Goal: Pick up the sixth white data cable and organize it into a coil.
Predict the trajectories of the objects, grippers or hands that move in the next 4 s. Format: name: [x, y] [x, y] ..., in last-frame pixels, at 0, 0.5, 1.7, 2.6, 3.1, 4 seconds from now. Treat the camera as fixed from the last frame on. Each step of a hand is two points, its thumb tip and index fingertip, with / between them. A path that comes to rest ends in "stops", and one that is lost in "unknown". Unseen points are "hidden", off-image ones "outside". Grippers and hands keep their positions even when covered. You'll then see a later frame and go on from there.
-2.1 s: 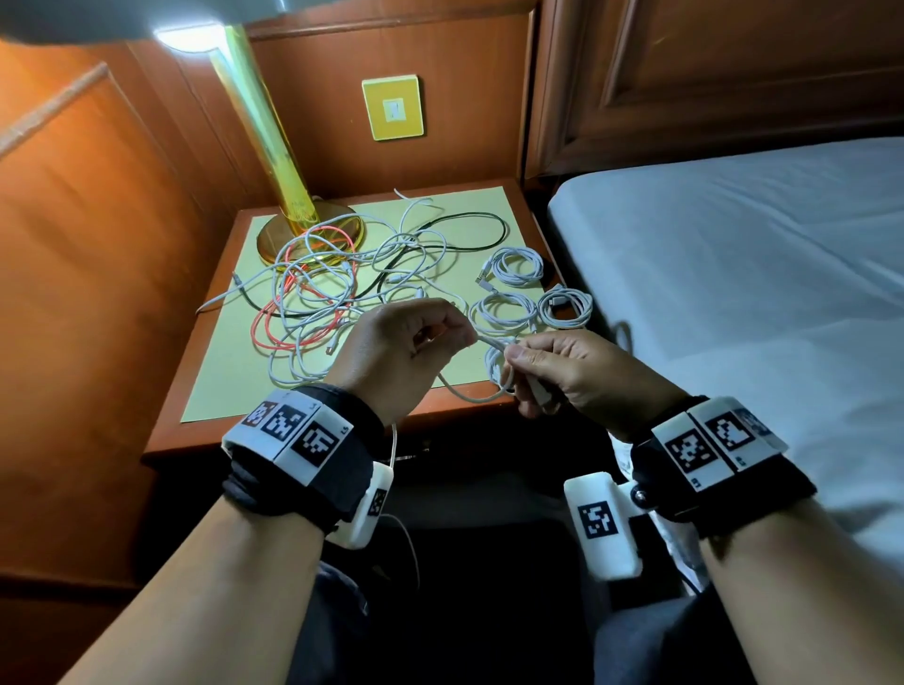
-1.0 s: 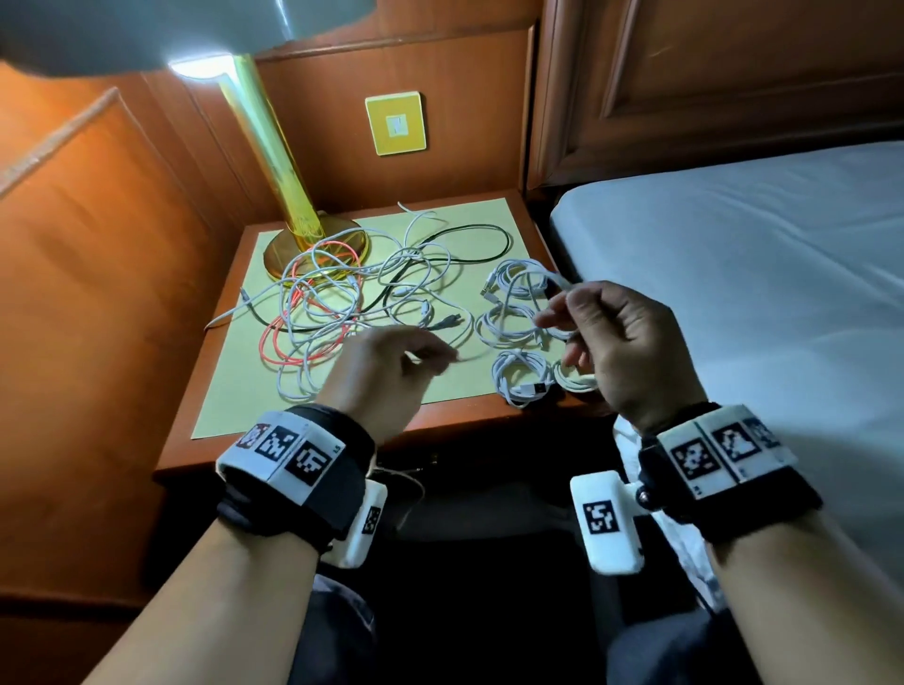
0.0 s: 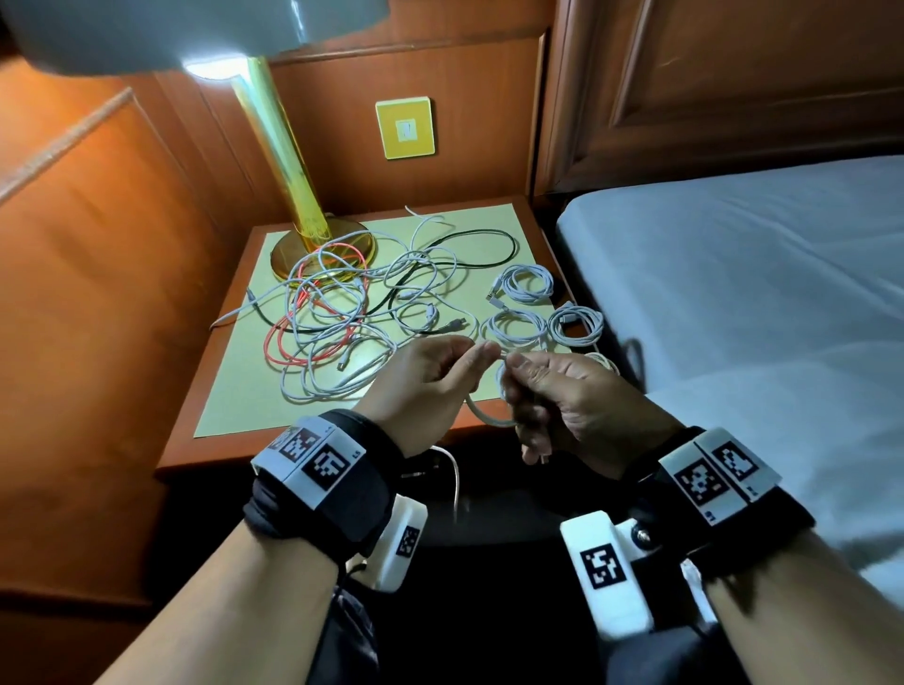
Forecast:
white data cable: [494, 384] [563, 294] [510, 371] [509, 381] [513, 369] [603, 285]
left hand: [494, 344]/[471, 388] [455, 366]/[464, 365] [495, 356]/[474, 386] [494, 343]/[471, 382] [500, 346]/[474, 380] [475, 368]/[489, 360]
right hand: [508, 349]/[510, 389] [586, 299]/[557, 327] [531, 321]/[550, 375] [523, 348]/[515, 372] [538, 331]/[531, 358] [625, 286]/[606, 308]

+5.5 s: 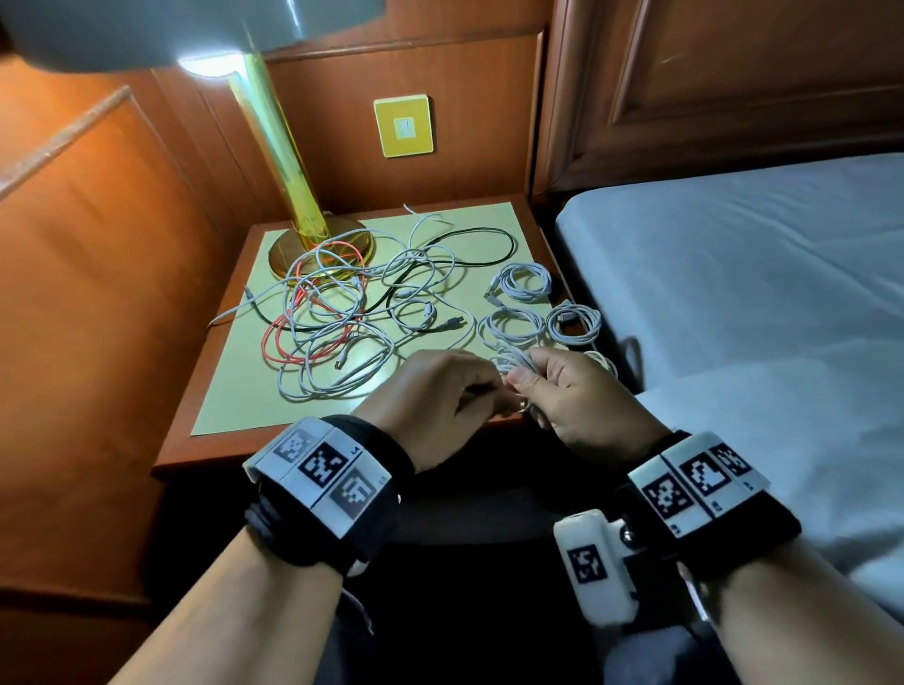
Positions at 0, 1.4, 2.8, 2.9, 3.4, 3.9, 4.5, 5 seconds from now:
white data cable: [514, 367] [505, 395] [507, 369] [507, 368] [512, 375] [512, 371] [514, 367] [493, 372]
left hand: [512, 396]/[500, 400] [489, 348]/[489, 359] [500, 389]/[497, 350] [510, 391]/[498, 343] [517, 379]/[510, 357] [494, 343]/[487, 346] [499, 377]/[485, 351] [489, 361]/[480, 374]
right hand: [510, 372]/[508, 396] [510, 350]/[507, 375] [523, 329]/[514, 362] [526, 325]/[517, 361] [527, 337]/[511, 364] [526, 342]/[521, 351] [523, 340]/[526, 360] [513, 360]/[504, 354]

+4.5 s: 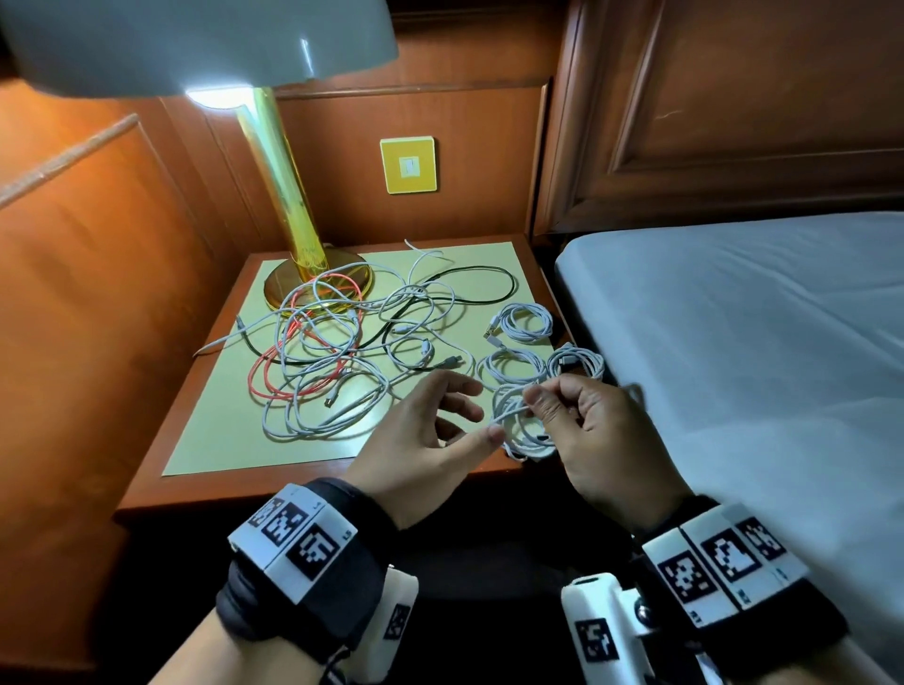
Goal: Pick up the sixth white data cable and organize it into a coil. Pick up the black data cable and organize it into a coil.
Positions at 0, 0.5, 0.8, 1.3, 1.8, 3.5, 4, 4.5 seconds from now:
white data cable: [520, 421] [495, 425] [485, 443] [432, 420] [465, 430] hidden [462, 434] [462, 434]
left hand: [502, 429]/[487, 398] [491, 409]/[481, 422] [477, 408]/[478, 425] [425, 401]/[411, 398] [430, 404]/[429, 406] [284, 427]/[241, 451] [338, 422]/[329, 392] [360, 408]/[349, 385]
right hand: [528, 389]/[529, 409] [516, 409]/[506, 402] [505, 423]/[500, 406] [515, 432]/[512, 422] [521, 434]/[518, 422] [388, 405]/[390, 406] [355, 361]/[364, 364] [465, 304]/[459, 274]

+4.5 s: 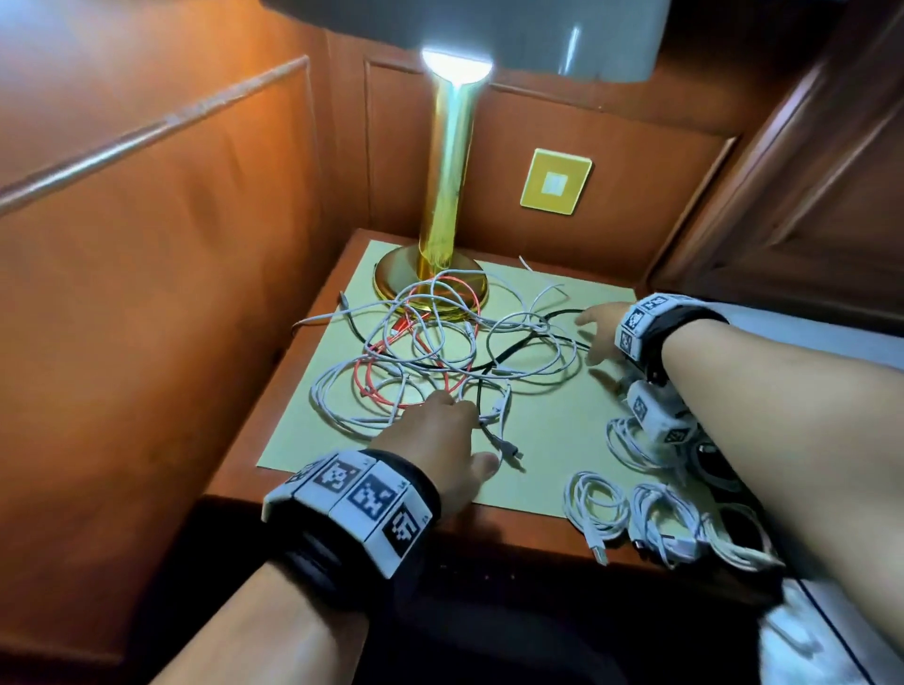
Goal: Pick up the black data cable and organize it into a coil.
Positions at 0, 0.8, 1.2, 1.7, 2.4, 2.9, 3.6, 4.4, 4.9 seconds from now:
black data cable: [544, 322] [548, 308] [631, 144] [795, 9] outside outside outside [650, 605] outside
left hand: [498, 452]/[477, 416] [497, 451]/[472, 419] [480, 468]/[444, 457] [495, 448]/[474, 402] unknown
right hand: [591, 350]/[585, 313] [585, 291]/[595, 294] [678, 129]/[668, 146] outside unknown

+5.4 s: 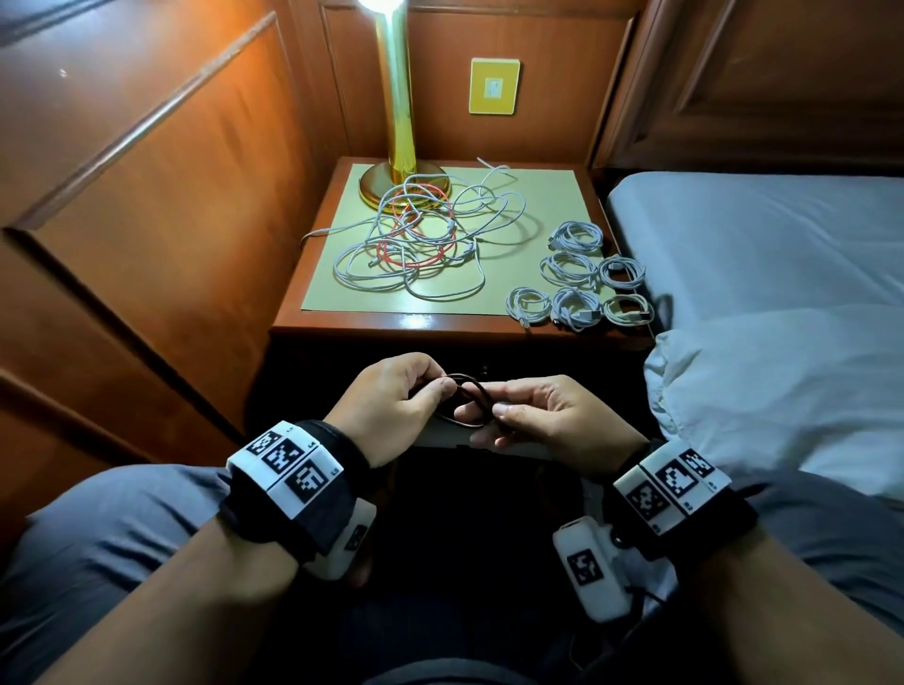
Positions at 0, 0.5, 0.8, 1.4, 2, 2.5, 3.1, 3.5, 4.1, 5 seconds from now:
black data cable: [465, 400] [460, 398] [473, 403] [468, 392] [479, 410] [549, 300] [478, 409] [549, 328] [510, 373] [625, 299]
left hand: [450, 380]/[442, 396] [451, 375]/[446, 391] [458, 376]/[455, 392] [452, 362]/[461, 361] [467, 386]/[477, 371] [403, 359]/[419, 356] [440, 354]/[450, 349] [386, 338]/[388, 336] [447, 389]/[445, 385] [424, 353]/[424, 356]
right hand: [492, 407]/[462, 389] [496, 417]/[473, 386] [482, 410]/[482, 407] [481, 409]/[496, 422] [494, 392]/[483, 417] [581, 324]/[563, 338] [499, 384]/[492, 412] [589, 308]/[603, 356] [525, 350]/[524, 394] [678, 288]/[676, 300]

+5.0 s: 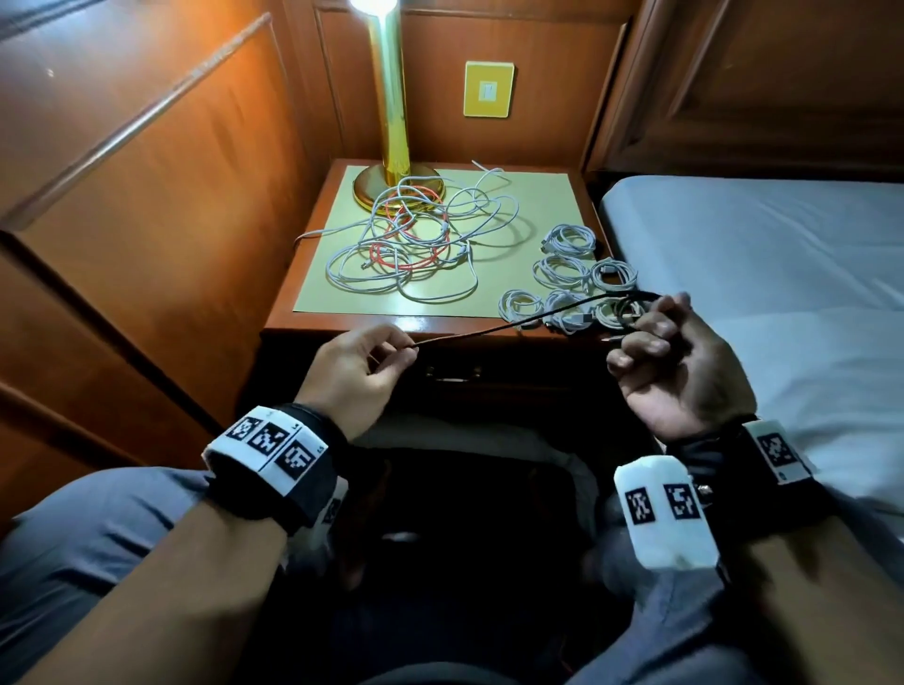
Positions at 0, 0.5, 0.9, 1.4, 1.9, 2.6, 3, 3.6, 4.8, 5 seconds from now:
black data cable: [614, 302] [507, 372] [514, 367] [485, 404] [477, 392] [481, 385] [548, 338] [475, 416] [479, 419] [479, 404]
left hand: [414, 356]/[414, 358] [449, 372]/[447, 377] [445, 387]/[441, 401] [428, 348]/[423, 362] [474, 385]/[465, 403] [458, 369]/[434, 386] [423, 389]/[430, 393] [419, 351]/[406, 350] [463, 399]/[455, 391] [488, 419]/[476, 412]
right hand: [667, 291]/[665, 303] [510, 367]/[506, 399] [517, 367]/[514, 395] [507, 358]/[530, 409] [507, 354]/[511, 400] [517, 354]/[519, 386] [566, 332]/[553, 367] [487, 378]/[505, 420] [487, 371]/[503, 427] [490, 379]/[511, 416]

